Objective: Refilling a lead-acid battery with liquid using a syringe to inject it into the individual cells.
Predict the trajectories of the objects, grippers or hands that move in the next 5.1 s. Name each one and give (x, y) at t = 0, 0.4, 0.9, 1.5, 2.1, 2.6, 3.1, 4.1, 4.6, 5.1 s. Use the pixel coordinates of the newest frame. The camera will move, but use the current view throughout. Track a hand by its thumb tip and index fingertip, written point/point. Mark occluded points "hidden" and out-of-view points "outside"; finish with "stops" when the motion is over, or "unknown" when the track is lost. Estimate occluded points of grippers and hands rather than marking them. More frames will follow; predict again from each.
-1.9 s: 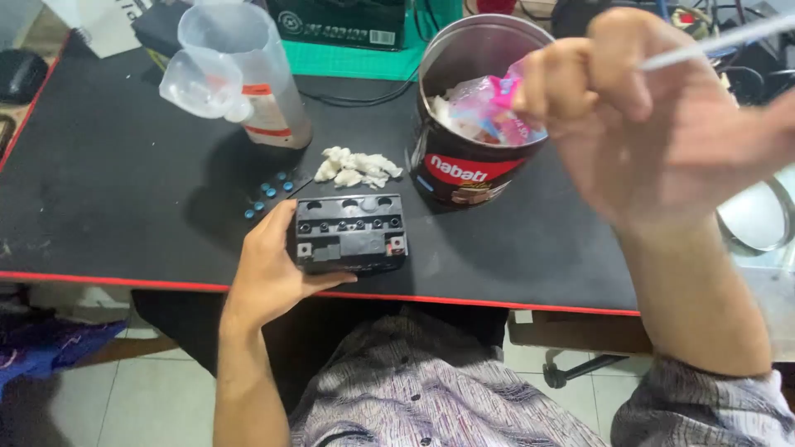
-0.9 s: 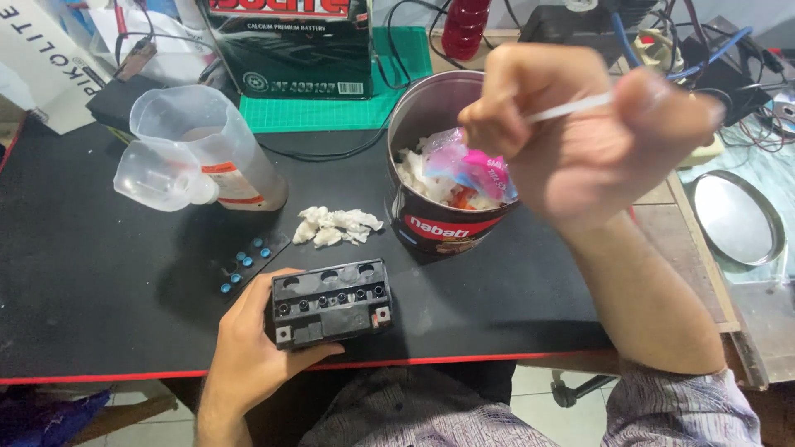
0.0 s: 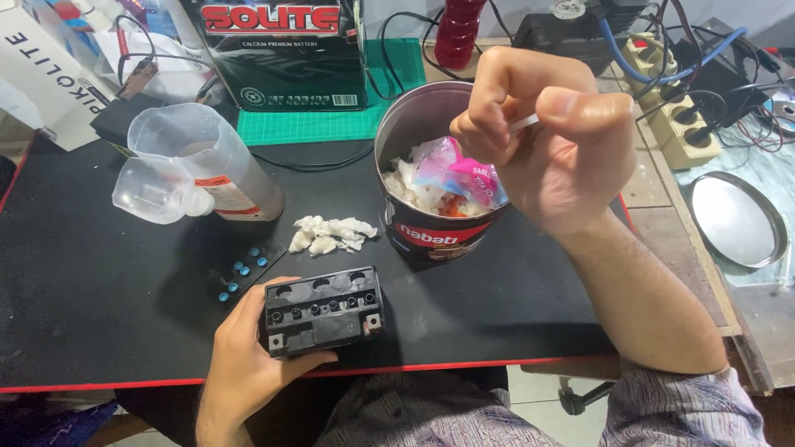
thin clear plastic syringe: (517, 125) (517, 129) (492, 76) (516, 91) (525, 82) (526, 82) (526, 81) hidden hidden (541, 122)
right hand: (546, 111)/(509, 137) (523, 108)/(513, 118) (516, 63)/(477, 80) (546, 67)/(505, 98) (543, 90)/(487, 125) (547, 91)/(491, 115) (550, 77)/(493, 104) (540, 142)/(532, 133) (527, 161)/(513, 147) (555, 120)/(496, 143)

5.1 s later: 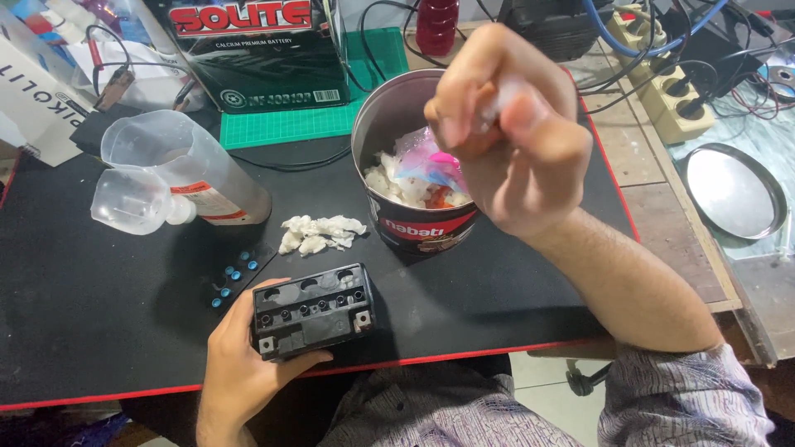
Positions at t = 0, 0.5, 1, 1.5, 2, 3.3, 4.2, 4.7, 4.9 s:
thin clear plastic syringe: (499, 104) (517, 76) (500, 63) (494, 82) (489, 96) (514, 95) hidden hidden (326, 258)
right hand: (507, 101)/(460, 130) (530, 90)/(444, 116) (518, 72)/(463, 86) (553, 36)/(484, 99) (507, 88)/(480, 119) (534, 97)/(498, 105) (587, 104)/(583, 110) (419, 214)/(434, 218) (312, 278)/(326, 274)

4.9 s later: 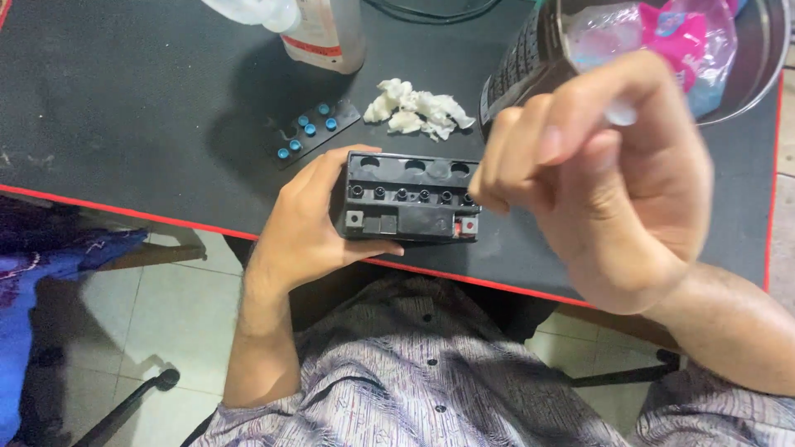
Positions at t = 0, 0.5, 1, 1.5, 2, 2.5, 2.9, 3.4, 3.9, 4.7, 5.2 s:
thin clear plastic syringe: (614, 115) (594, 104) (576, 115) (537, 150) (522, 185) (508, 177) (509, 178) (523, 158) (515, 175) (524, 179) (527, 176)
left hand: (403, 248)/(376, 154) (405, 245)/(373, 153) (406, 243)/(372, 151) (394, 243)/(383, 179) (517, 167)/(525, 152) (544, 113)/(535, 150) (521, 74)/(528, 128) (543, 115)/(563, 128) (556, 122)/(553, 125) (597, 85)/(559, 104) (603, 88)/(572, 95)
right hand: (599, 139)/(563, 144) (575, 122)/(554, 133) (559, 134)/(536, 143) (527, 168)/(495, 174) (516, 181)/(485, 163) (518, 175)/(501, 154) (514, 175)/(507, 168) (513, 172)/(490, 150) (518, 182)/(493, 168) (521, 188)/(490, 172) (520, 189)/(495, 177)

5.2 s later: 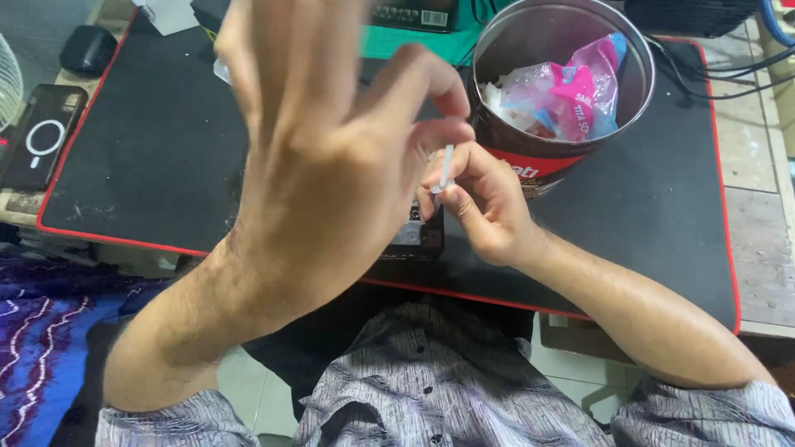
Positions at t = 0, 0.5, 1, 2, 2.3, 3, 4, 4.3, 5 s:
thin clear plastic syringe: (443, 176) (445, 177) (440, 177) (443, 180) (557, 112) (596, 104) (573, 180) (580, 186) (517, 226)
left hand: (468, 111)/(439, 114) (452, 119)/(441, 123) (439, 126)/(438, 130) (452, 105)/(442, 124) (423, 131)/(411, 90) (443, 202)/(433, 189) (382, 252)/(319, 171) (390, 254)/(334, 169) (409, 267)/(372, 205)
right hand: (447, 190)/(437, 187) (445, 189)/(440, 188) (444, 190)/(431, 177) (447, 190)/(433, 191) (524, 132)/(515, 133) (570, 122)/(559, 123) (570, 184)/(586, 177) (594, 192)/(605, 183) (523, 233)/(527, 225)

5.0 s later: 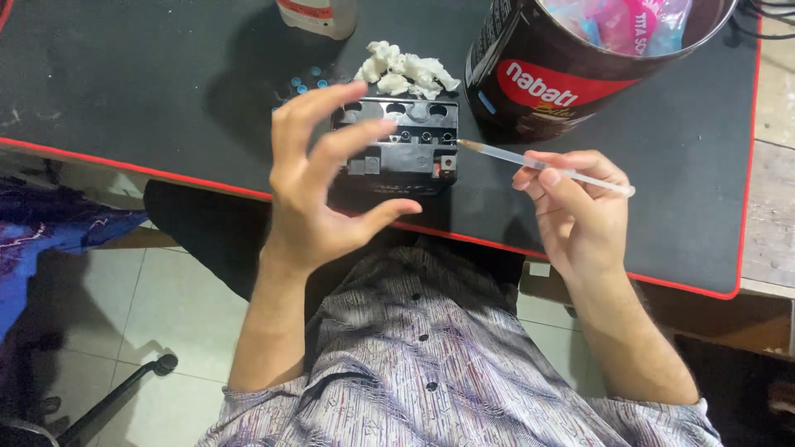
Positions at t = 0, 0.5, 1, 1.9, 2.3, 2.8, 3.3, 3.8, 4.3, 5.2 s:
thin clear plastic syringe: (542, 166) (532, 179) (529, 186) (514, 166) (501, 168) (507, 172) (509, 170) (510, 169) (516, 165) (514, 162)
left hand: (424, 200)/(387, 122) (502, 185)/(498, 161) (496, 163)/(504, 166) (460, 181)/(365, 130) (457, 186)/(440, 152) (451, 148)/(461, 160) (453, 149)/(455, 162) (450, 147)/(456, 162) (445, 145)/(453, 161) (438, 152)/(449, 160)
right hand: (547, 175)/(553, 165) (536, 193)/(543, 180) (581, 233)/(551, 190) (523, 172)/(499, 158) (502, 171)/(487, 170) (510, 169)/(485, 173) (526, 170)/(485, 170) (528, 170)/(487, 172) (509, 172)/(489, 161) (474, 162)/(478, 167)

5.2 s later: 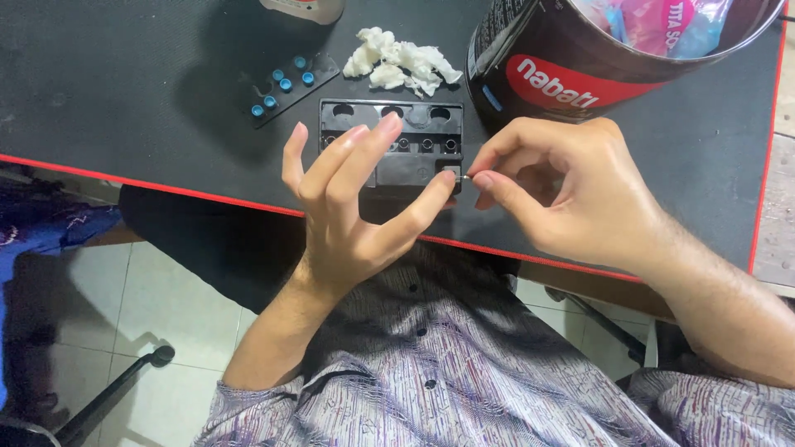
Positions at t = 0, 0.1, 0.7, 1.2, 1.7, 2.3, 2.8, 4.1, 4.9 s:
left hand: (436, 163)/(449, 174) (440, 159)/(449, 173) (440, 156)/(451, 169) (432, 155)/(448, 171) (435, 158)/(449, 170) (433, 183)/(409, 153) (444, 146)/(447, 168) (439, 156)/(448, 169) (435, 152)/(441, 173)

